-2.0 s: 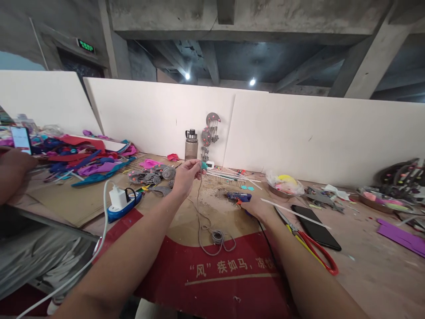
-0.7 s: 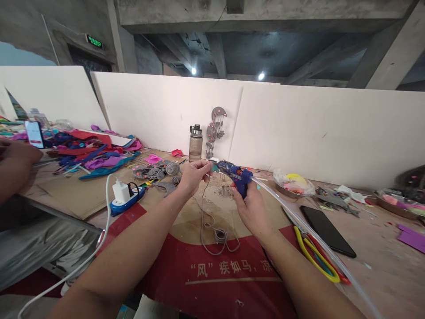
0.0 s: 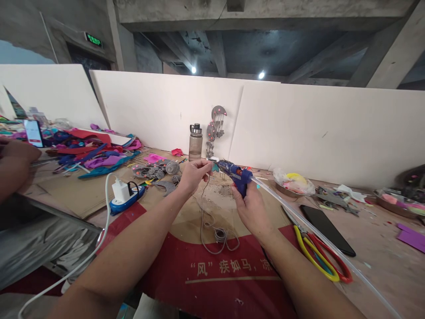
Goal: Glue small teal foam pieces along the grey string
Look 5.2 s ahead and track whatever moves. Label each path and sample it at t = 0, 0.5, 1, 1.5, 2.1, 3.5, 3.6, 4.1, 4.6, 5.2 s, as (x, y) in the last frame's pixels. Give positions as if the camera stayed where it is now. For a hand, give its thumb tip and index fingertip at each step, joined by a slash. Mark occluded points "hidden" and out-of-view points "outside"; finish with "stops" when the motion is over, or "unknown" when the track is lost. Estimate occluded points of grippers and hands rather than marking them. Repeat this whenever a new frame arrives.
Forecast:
blue hot glue gun: (237, 174) (237, 174) (238, 174) (237, 175) (238, 174) (238, 175) (238, 175) (237, 175) (238, 175) (249, 173)
right hand: (234, 186)/(237, 176) (234, 187)/(236, 177) (234, 187)/(236, 177) (234, 187)/(236, 176) (234, 187)/(236, 176) (234, 187)/(236, 178) (234, 188)/(236, 177) (234, 188)/(235, 177) (234, 187)/(236, 177) (243, 180)/(242, 181)

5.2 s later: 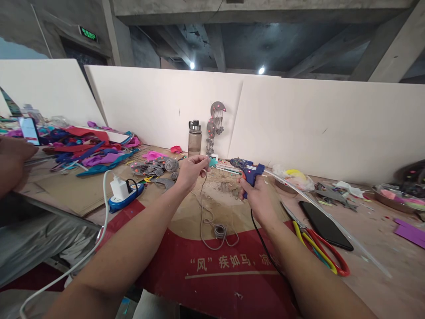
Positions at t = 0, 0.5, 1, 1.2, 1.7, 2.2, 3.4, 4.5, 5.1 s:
blue hot glue gun: (248, 169) (238, 189) (259, 195) stops
small teal foam piece: (212, 162) (220, 173) (228, 178) (229, 179) (229, 179) (229, 181) (231, 184) (228, 180) (210, 161)
left hand: (211, 159)/(209, 164) (216, 172)/(219, 172) (224, 176)/(225, 176) (226, 177)/(226, 176) (228, 177)/(226, 179) (229, 178)/(227, 180) (234, 179)/(231, 179) (229, 177)/(226, 181) (208, 159)/(206, 160)
right hand: (242, 177)/(241, 177) (239, 178)/(240, 186) (230, 180)/(233, 181) (233, 180)/(233, 182) (233, 180)/(231, 186) (232, 180)/(232, 188) (233, 180)/(233, 183) (231, 182)/(232, 180) (212, 200)/(210, 207)

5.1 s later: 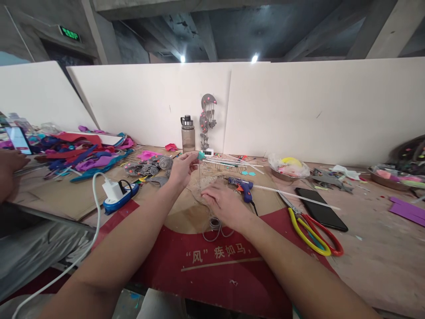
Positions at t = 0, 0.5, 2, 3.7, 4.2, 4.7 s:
blue hot glue gun: (242, 186) (237, 184) (228, 163) (240, 159) (230, 166) (225, 166)
small teal foam piece: (201, 155) (197, 149) (207, 153) (219, 165) (235, 190) (235, 189)
left hand: (199, 153)/(197, 155) (194, 149)/(192, 150) (204, 155)/(203, 155) (215, 164)/(214, 167) (233, 186)/(231, 187) (235, 187)/(231, 188)
right hand: (205, 194)/(204, 201) (241, 190)/(244, 190) (225, 175)/(226, 169) (236, 167)/(237, 160) (234, 171)/(230, 168) (250, 167)/(243, 172)

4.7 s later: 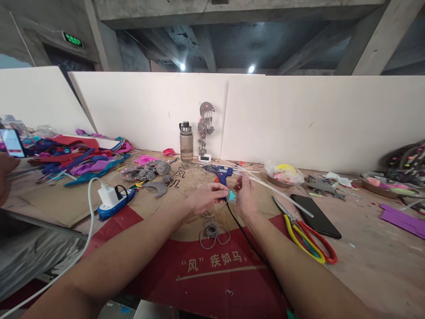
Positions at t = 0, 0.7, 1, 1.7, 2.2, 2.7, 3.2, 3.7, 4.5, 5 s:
blue hot glue gun: (222, 173) (222, 171) (221, 170) (220, 167) (242, 160) (229, 167) stops
small teal foam piece: (232, 196) (232, 201) (231, 201) (232, 202) (222, 182) (202, 160) stops
left hand: (232, 194)/(228, 195) (230, 198)/(228, 199) (230, 198)/(228, 199) (229, 200)/(229, 201) (220, 180)/(218, 183) (201, 161)/(199, 162) stops
right hand: (246, 174)/(240, 179) (243, 171)/(242, 177) (241, 171)/(241, 177) (230, 173)/(229, 174) (238, 168)/(237, 169) (227, 177)/(224, 176) (224, 181)/(222, 181) (224, 181)/(222, 181) (225, 181)/(225, 180) (225, 181)/(225, 179)

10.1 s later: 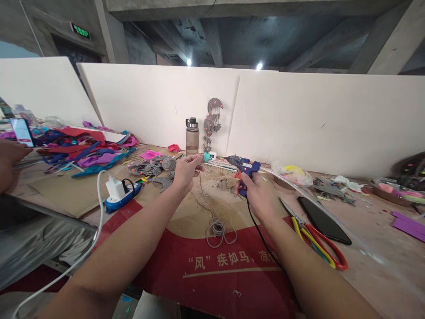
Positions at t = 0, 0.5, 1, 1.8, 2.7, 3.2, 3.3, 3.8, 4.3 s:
blue hot glue gun: (245, 167) (233, 188) (250, 191) hidden hidden hidden hidden hidden hidden
small teal foam piece: (207, 157) (218, 164) (226, 171) (229, 173) (226, 173) (225, 176) (226, 177) (228, 181) (228, 184)
left hand: (206, 156)/(203, 158) (213, 164)/(213, 165) (221, 170)/(220, 172) (228, 174)/(226, 173) (225, 173)/(223, 176) (223, 174)/(222, 178) (225, 175)/(223, 180) (224, 180)/(223, 183) (226, 182)/(225, 183)
right hand: (243, 173)/(239, 176) (236, 181)/(241, 188) (226, 177)/(233, 175) (231, 176)/(230, 179) (227, 178)/(227, 181) (233, 175)/(232, 179) stops

